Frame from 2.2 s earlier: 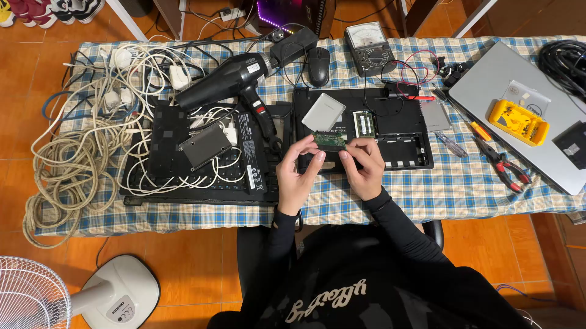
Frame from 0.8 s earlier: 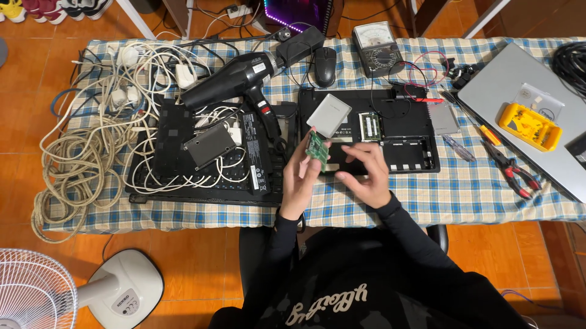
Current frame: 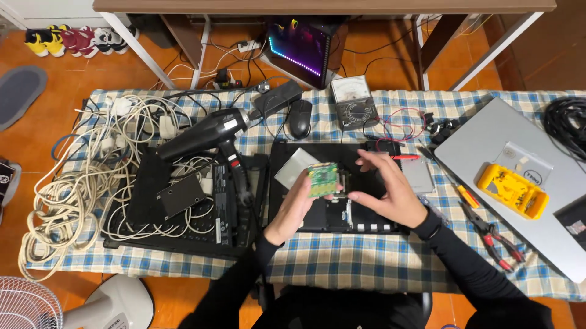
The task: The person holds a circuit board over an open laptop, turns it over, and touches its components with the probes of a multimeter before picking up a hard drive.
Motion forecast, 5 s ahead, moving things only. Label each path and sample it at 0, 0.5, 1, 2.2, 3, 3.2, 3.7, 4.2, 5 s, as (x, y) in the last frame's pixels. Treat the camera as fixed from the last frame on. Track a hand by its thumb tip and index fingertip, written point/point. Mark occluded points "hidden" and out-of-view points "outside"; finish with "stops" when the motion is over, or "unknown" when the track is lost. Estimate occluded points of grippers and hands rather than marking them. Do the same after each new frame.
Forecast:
small green circuit board: (322, 180) (352, 178) (349, 185) (348, 185) (345, 187) (346, 187) (348, 182) stops
left hand: (305, 178)/(329, 170) (339, 168)/(358, 170) (336, 182)/(345, 187) (334, 178)/(340, 170) (332, 177)/(337, 173) (333, 178)/(337, 174) (332, 178)/(338, 168) (338, 183)/(340, 164) (337, 182)/(340, 164)
right hand: (352, 197)/(360, 152) (354, 200)/(369, 164) (352, 203)/(365, 170) (354, 203)/(368, 169) (353, 206)/(365, 174) (352, 205)/(365, 173) (353, 199)/(366, 168) stops

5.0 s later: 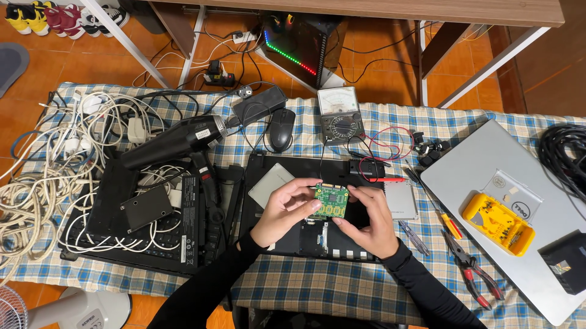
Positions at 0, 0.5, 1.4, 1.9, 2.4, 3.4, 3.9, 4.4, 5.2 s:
left hand: (316, 205)/(321, 183) (312, 198)/(320, 185) (310, 196)/(318, 187) (310, 194)/(316, 188) (308, 196)/(315, 194) (308, 195)/(318, 195) (311, 196)/(320, 194) (313, 199)/(319, 197) (312, 198)/(316, 202)
right hand: (335, 219)/(351, 188) (335, 219)/(351, 188) (334, 222)/(348, 192) (334, 221)/(347, 192) (333, 224)/(344, 197) (333, 225)/(343, 203) stops

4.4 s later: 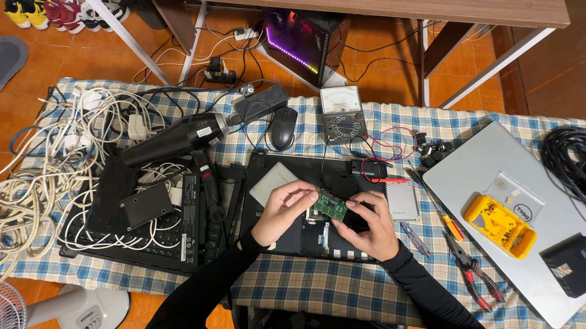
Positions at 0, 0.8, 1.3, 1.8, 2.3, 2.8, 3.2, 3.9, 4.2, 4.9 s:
left hand: (314, 198)/(320, 196) (313, 197)/(317, 201) (311, 197)/(315, 204) (313, 199)/(318, 196) (316, 199)/(318, 193) (315, 198)/(316, 192) (314, 201)/(313, 197) (322, 210)/(329, 201) (323, 214)/(330, 199) (325, 214)/(329, 195)
right hand: (336, 223)/(349, 202) (334, 225)/(347, 203) (334, 225)/(346, 204) (335, 224)/(353, 198) (337, 224)/(355, 196) (336, 225)/(356, 196) (337, 225)/(358, 194) stops

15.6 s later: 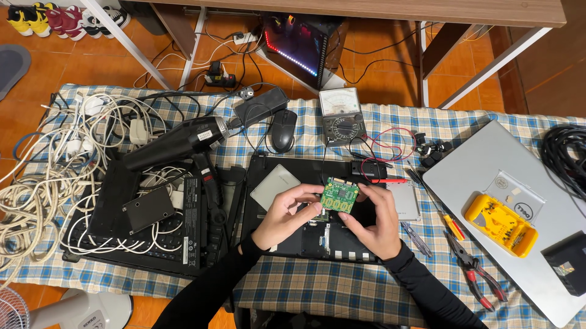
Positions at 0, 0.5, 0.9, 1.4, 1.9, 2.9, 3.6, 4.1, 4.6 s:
left hand: (319, 208)/(325, 190) (318, 208)/(324, 195) (317, 204)/(323, 203) (317, 205)/(324, 203) (317, 205)/(322, 203) (317, 203)/(325, 202) (317, 202)/(325, 195) stops

